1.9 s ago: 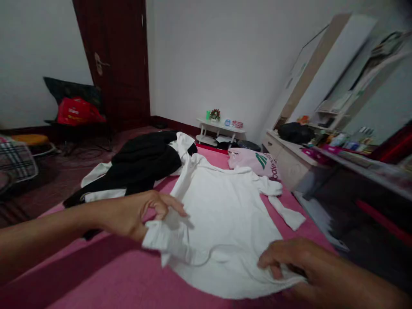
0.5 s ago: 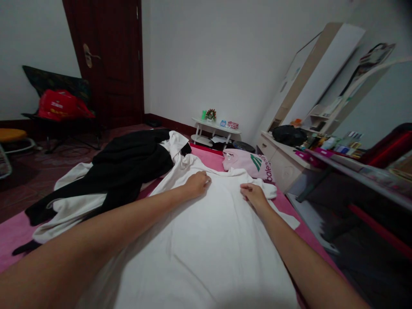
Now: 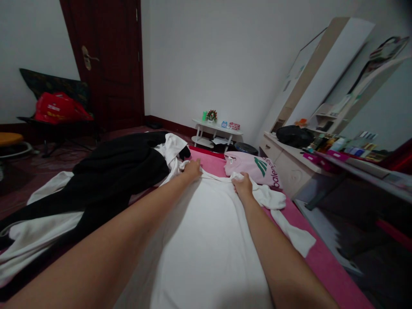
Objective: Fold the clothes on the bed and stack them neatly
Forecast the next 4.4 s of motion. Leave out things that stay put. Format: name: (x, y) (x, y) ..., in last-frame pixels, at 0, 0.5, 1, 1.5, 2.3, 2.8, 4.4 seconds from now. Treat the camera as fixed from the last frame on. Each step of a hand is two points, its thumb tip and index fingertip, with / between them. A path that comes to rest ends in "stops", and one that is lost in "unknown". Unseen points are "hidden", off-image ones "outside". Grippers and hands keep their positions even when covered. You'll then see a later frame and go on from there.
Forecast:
white long-sleeved shirt: (211, 236) (211, 230) (204, 247) (204, 247) (204, 247) (204, 247) hidden
left hand: (200, 170)/(200, 160) (204, 170)/(204, 159) (206, 178)/(202, 170) (200, 188)/(196, 177) (197, 219)/(193, 194) (171, 207)/(179, 196) unknown
right hand: (233, 179)/(239, 173) (231, 174)/(239, 166) (232, 182)/(237, 175) (235, 191)/(237, 183) (230, 229)/(224, 210) (196, 209)/(193, 198) (193, 210)/(188, 203)

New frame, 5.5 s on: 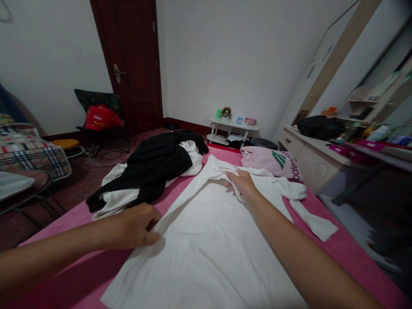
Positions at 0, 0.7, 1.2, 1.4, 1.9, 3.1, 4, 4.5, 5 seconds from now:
white long-sleeved shirt: (216, 227) (244, 220) (237, 212) (236, 213) (234, 212) (242, 225) (244, 225) (242, 225) (241, 223)
left hand: (159, 236)/(152, 239) outside/(239, 294) (229, 197)/(229, 186) (230, 200)/(230, 183) (238, 204)/(231, 186) (223, 193)/(228, 187) stops
right hand: (226, 172)/(226, 175) (251, 183)/(252, 179) (225, 172)/(227, 170) (234, 167)/(235, 165) (221, 168)/(222, 163) (235, 191)/(237, 194) (260, 188)/(266, 193) (242, 179)/(239, 176) (242, 185)/(244, 178)

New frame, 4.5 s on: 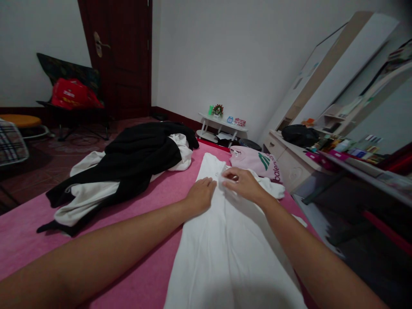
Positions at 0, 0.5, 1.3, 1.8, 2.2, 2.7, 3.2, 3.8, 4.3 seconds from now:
right hand: (232, 178)/(229, 175) (230, 184)/(233, 176) (269, 214)/(251, 205) unknown

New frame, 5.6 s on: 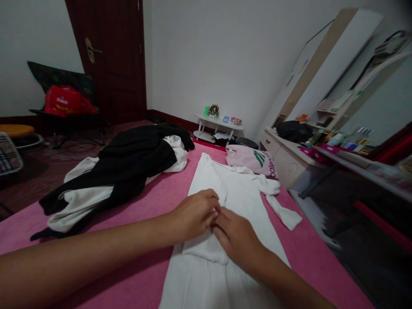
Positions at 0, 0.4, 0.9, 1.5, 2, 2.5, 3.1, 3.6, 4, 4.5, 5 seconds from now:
white long-sleeved shirt: (227, 221) (227, 223) (228, 223) (229, 222) (228, 223) (223, 226) (219, 225) (219, 220) (220, 224) (217, 227) (211, 221)
left hand: (215, 211)/(220, 212) (220, 206)/(224, 197) (220, 205)/(225, 199) (221, 209)/(228, 210) (221, 211)/(229, 211) (218, 201)/(225, 185) (208, 183)/(203, 179) (218, 162)/(216, 165) (217, 157)/(214, 160) (187, 167)/(189, 158) (208, 140)/(205, 141)
right hand: (219, 224)/(213, 222) (266, 196)/(269, 190) unknown

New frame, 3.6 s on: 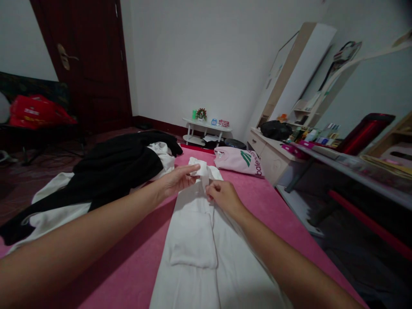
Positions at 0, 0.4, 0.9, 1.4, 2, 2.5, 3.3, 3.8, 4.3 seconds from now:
white long-sleeved shirt: (206, 225) (207, 229) (205, 233) (197, 227) (199, 220) (199, 216) (201, 227) (201, 224) (198, 224)
left hand: (202, 167)/(201, 170) (200, 162)/(199, 165) (172, 174)/(173, 165) (192, 145)/(189, 146) (200, 177)/(207, 175) (199, 169)/(203, 166) (207, 189)/(203, 170) (196, 209)/(199, 194) (174, 182)/(166, 171)
right hand: (208, 187)/(208, 196) (223, 202)/(220, 203) (272, 270)/(262, 256) (220, 296)/(210, 278) (218, 168)/(216, 166) unknown

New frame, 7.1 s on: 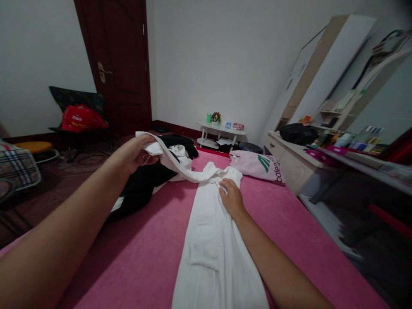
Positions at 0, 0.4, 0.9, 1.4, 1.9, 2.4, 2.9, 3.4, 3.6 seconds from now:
white long-sleeved shirt: (215, 225) (215, 222) (217, 222) (217, 224) (218, 231) (219, 232) (219, 231) (229, 186) (222, 192)
right hand: (222, 188)/(219, 182) (217, 179)/(221, 169) (227, 165)/(225, 169) (226, 176)/(227, 169) (227, 178)/(225, 170) (233, 191)/(228, 183) (242, 259)/(226, 239) (242, 187)/(236, 185) (237, 178)/(242, 171)

